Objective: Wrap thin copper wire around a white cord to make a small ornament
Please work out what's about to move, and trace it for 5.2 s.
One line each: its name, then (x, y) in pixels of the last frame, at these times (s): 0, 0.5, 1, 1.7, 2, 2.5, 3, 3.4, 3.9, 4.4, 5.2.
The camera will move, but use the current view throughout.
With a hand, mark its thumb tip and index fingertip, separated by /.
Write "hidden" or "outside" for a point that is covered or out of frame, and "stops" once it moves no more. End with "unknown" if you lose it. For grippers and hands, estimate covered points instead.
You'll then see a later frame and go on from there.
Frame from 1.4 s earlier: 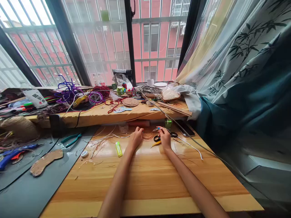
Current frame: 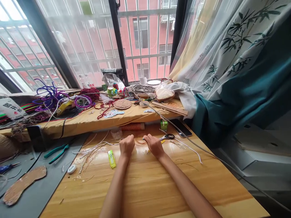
small blue-and-white cord piece with thin copper wire: (140, 141) (146, 134) (143, 137) (142, 137) (142, 135) (142, 137) stops
left hand: (130, 138)/(131, 141) (140, 137)/(141, 135) (140, 138)/(141, 137) (136, 135)/(138, 133) (137, 134)/(139, 132) (140, 137)/(142, 132) (140, 137)/(142, 130) (139, 139)/(141, 129) (140, 138)/(142, 137) (136, 136)/(137, 136) (142, 139)/(141, 140)
right hand: (145, 139)/(144, 139) (148, 135)/(146, 132) (146, 138)/(143, 136) (147, 139)/(144, 137) (146, 137)/(143, 135) (146, 140)/(143, 138) (146, 140)/(143, 137) (147, 139)/(145, 138) (147, 140)/(144, 138) (148, 137)/(147, 137) (144, 137)/(145, 141)

